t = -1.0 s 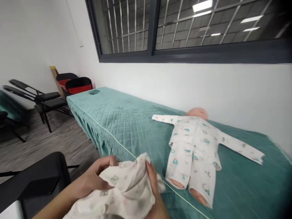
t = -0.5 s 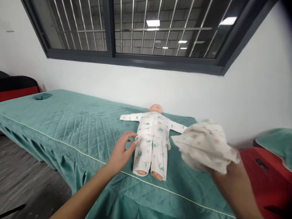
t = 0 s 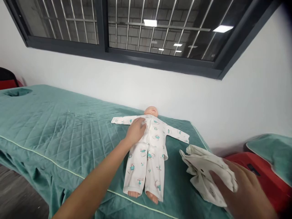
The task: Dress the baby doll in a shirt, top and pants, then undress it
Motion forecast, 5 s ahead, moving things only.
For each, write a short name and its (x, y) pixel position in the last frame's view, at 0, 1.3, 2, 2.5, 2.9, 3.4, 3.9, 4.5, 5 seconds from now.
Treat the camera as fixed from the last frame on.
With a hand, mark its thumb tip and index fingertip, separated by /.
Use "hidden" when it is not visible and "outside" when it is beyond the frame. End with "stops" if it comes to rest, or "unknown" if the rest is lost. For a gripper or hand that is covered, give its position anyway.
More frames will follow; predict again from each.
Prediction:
left hand: (145, 124)/(146, 120) (149, 118)/(154, 116) (149, 118)/(155, 115) (149, 117)/(155, 115) (149, 118)/(152, 115) (149, 118)/(153, 121) (150, 122)/(152, 123) stops

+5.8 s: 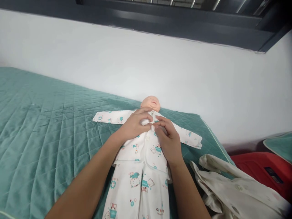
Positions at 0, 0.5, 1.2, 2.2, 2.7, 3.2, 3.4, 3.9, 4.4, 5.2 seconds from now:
white printed baby top: (146, 141) (145, 142) (145, 141) (145, 141) (139, 144) (127, 135) (118, 145) (119, 148) (118, 141) (117, 143)
left hand: (151, 125)/(152, 124) (149, 133)/(150, 135) (144, 142)/(150, 139) (150, 135)/(154, 134) (150, 123)/(148, 119) (128, 112)/(127, 113) (128, 111)/(126, 110) (129, 113)/(129, 113) (119, 113)/(125, 111) (126, 119)/(125, 112)
right hand: (157, 125)/(154, 125) (156, 129)/(157, 130) (149, 139)/(154, 132) (152, 130)/(153, 130) (168, 122)/(170, 123) (176, 125)/(178, 125) (173, 126)/(176, 123) (174, 129)/(171, 124) (181, 129)/(174, 122) (167, 128)/(171, 122)

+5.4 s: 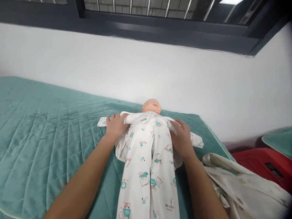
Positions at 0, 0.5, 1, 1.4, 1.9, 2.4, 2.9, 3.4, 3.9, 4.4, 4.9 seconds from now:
baby doll: (150, 141) (150, 141) (156, 143) (161, 146) (162, 145) (158, 144) (155, 141) (154, 140) (153, 140) (147, 138) (145, 137)
white printed baby top: (122, 145) (121, 145) (123, 147) (125, 146) (125, 145) (124, 147) (122, 146) (123, 148) (186, 156) (184, 150) (183, 153)
left hand: (129, 122)/(128, 115) (125, 121)/(126, 116) (127, 123)/(126, 118) (127, 125)/(125, 120) (125, 123)/(123, 121) (131, 123)/(130, 118) (126, 121)/(127, 118) (130, 123)/(131, 115) (178, 133)/(176, 134) (175, 130)/(175, 128) (176, 135)/(175, 133)
right hand: (172, 130)/(170, 122) (128, 119)/(127, 117) (137, 119)/(133, 117) (144, 117)/(139, 114) (145, 116)/(140, 113) (135, 121)/(134, 118) (170, 121)/(170, 118) (182, 130)/(181, 124) (181, 129)/(181, 128) (188, 130)/(186, 129) (184, 130)/(183, 131)

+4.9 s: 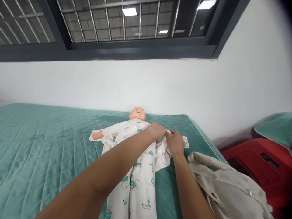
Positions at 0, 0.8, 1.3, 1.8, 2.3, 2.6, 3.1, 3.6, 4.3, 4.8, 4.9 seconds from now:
baby doll: (135, 143) (131, 141) (128, 141) (131, 143) (126, 144) stops
white printed baby top: (162, 153) (160, 150) (160, 148) (160, 152) (155, 153) stops
white printed baby pants: (134, 176) (134, 176) (134, 176) (134, 176) (134, 176) (126, 165) (124, 173) (119, 189) (119, 203) (120, 208) (120, 207)
left hand: (161, 137)/(161, 135) (159, 129)/(157, 126) (156, 127)/(156, 124) (161, 132)/(160, 128) (135, 124)/(135, 120) (130, 129)/(129, 121) (127, 134)/(129, 132) (125, 134)/(127, 133) (114, 157)/(113, 155) (116, 156)/(114, 155) (117, 153)/(116, 153)
right hand: (168, 131)/(168, 132) (171, 130)/(172, 130) (172, 130)/(173, 129) (174, 128)/(174, 127) (168, 127)/(166, 122) (145, 127)/(145, 122) (132, 136)/(134, 129) (132, 140)/(138, 147) (134, 148)/(140, 155) (139, 161)/(145, 170) (140, 158)/(145, 167)

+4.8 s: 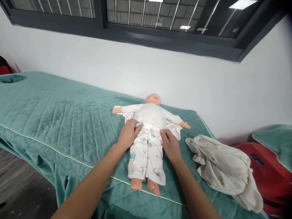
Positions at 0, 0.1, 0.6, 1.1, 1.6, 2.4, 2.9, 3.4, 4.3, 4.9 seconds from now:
white printed baby pants: (147, 155) (147, 154) (148, 146) (148, 149) (146, 143) (144, 148) (146, 149) (150, 190) hidden (134, 113)
left hand: (141, 125)/(138, 125) (143, 123)/(140, 124) (143, 119)/(141, 122) (145, 138)/(141, 132) (145, 130)/(141, 129) (141, 141)/(140, 141) (141, 166)/(142, 150) outside/(135, 200) unknown
right hand: (161, 131)/(163, 138) (162, 129)/(164, 137) (160, 122)/(161, 128) (161, 137)/(165, 148) (155, 138)/(157, 139) (144, 178)/(154, 156) (148, 164)/(154, 158) outside/(180, 211) unknown

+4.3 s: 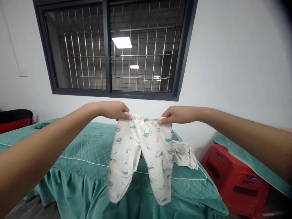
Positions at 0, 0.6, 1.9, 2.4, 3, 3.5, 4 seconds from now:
baby doll: (142, 133) (142, 133) (141, 132) (112, 126) (105, 129) stops
white printed baby top: (155, 140) (155, 140) (155, 140) (155, 140) (155, 140) (143, 137) (163, 152)
white printed baby pants: (141, 152) (133, 125) (122, 149) (122, 149) (122, 149) (125, 151) (146, 144)
left hand: (133, 119)/(121, 120) (132, 107)/(132, 109) (136, 126)/(139, 129) (109, 124)/(110, 130) (100, 126)/(99, 127) (127, 144)/(127, 143) (143, 137)/(149, 135)
right hand: (159, 122)/(167, 127) (130, 118)/(126, 111) (139, 121)/(141, 124) unknown

